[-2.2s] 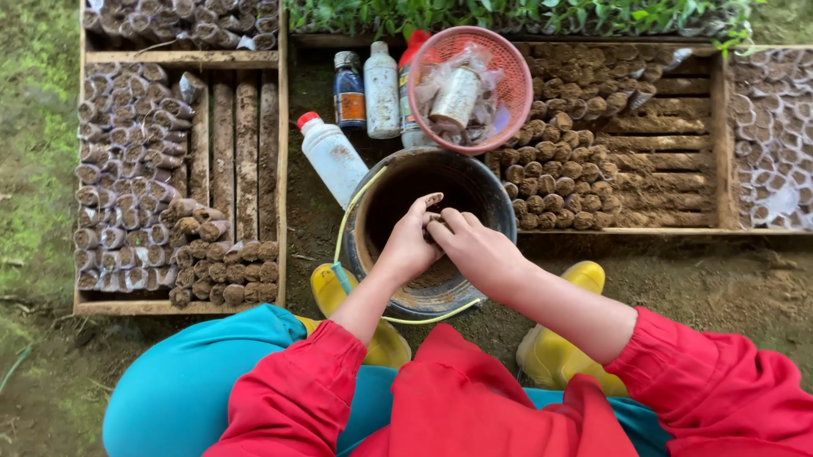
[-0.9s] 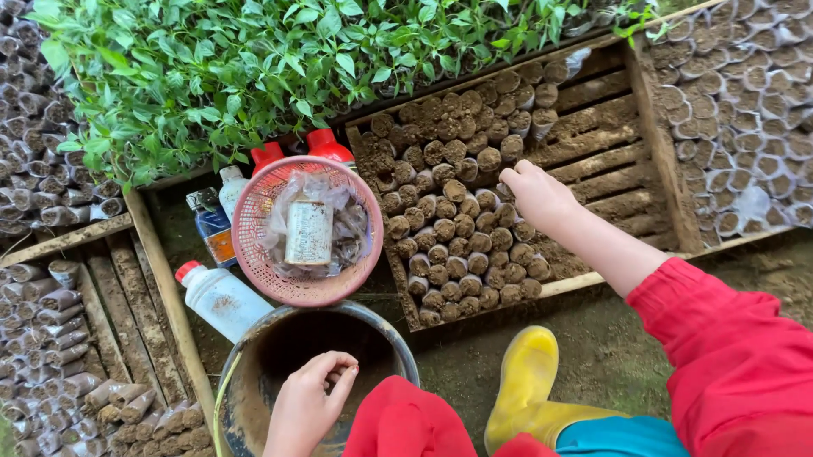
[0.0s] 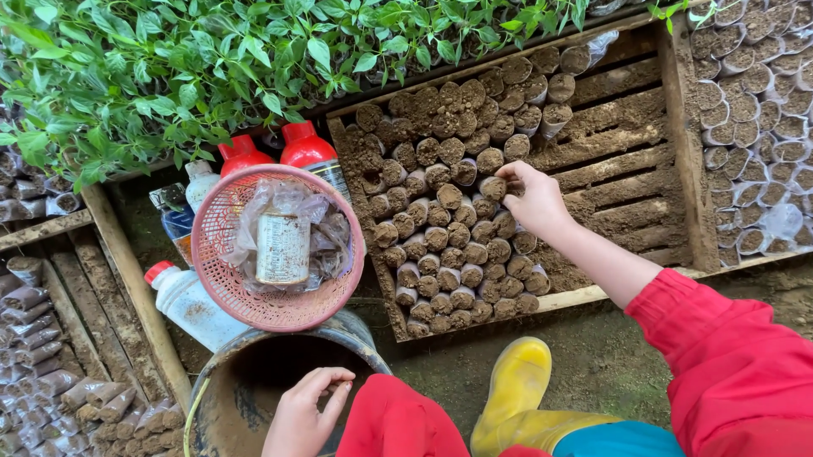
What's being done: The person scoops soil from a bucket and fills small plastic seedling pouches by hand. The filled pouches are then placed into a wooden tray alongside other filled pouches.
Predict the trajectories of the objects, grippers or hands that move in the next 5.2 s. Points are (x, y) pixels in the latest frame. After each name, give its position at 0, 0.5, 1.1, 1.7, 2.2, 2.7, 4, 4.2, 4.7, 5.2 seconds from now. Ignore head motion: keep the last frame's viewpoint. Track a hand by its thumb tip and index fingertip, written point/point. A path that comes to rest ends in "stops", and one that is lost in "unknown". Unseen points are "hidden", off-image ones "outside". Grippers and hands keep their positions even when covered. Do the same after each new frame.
soil-filled plastic seedling pouch: (493, 189) (482, 190) (479, 192) (498, 212) stops
small clear plastic seedling pouch: hidden hidden hidden hidden hidden hidden hidden (327, 265) (321, 391) (333, 416)
left hand: (345, 391)/(349, 380) (349, 390)/(353, 380) (341, 394)/(346, 379) (322, 412)/(327, 392) (325, 404)/(330, 385) (324, 402)/(325, 387) (316, 401)/(317, 379) (303, 399)/(304, 376) (294, 408)/(287, 381) (312, 432)/(305, 443)
right hand: (513, 202)/(498, 179) (496, 196)/(483, 184) (509, 204)/(499, 184) (530, 230)/(493, 186) (520, 235)/(488, 194) (495, 262)/(494, 255) (336, 255)/(322, 231) (339, 276)/(326, 250) (348, 395)/(333, 393) (367, 405)/(349, 409)

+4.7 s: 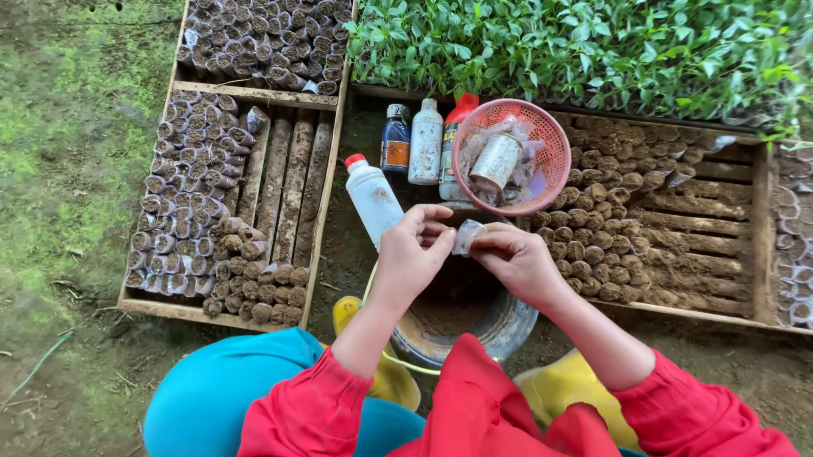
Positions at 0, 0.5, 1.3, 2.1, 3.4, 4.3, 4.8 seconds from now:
small clear plastic seedling pouch: (466, 237) (458, 266) (437, 249) (432, 257) (437, 273) stops
left hand: (451, 234)/(449, 217) (444, 265)/(440, 268) (419, 258)/(431, 263) (423, 268)/(427, 259) (430, 278)/(442, 267) stops
right hand: (474, 257)/(468, 248) (474, 279)/(464, 272) (454, 250)/(451, 249) (450, 308)/(449, 299) (453, 320)/(466, 305) (448, 279)/(449, 267) (459, 282)/(456, 260)

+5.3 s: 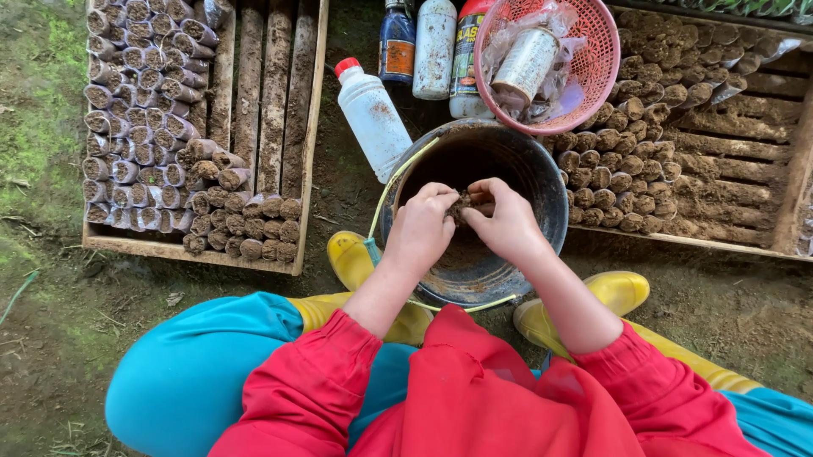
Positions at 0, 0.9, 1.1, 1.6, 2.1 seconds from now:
right hand: (469, 214)/(472, 192) (480, 189)/(471, 163) (478, 195)/(467, 184) (464, 268)/(454, 259) (473, 211)/(481, 187)

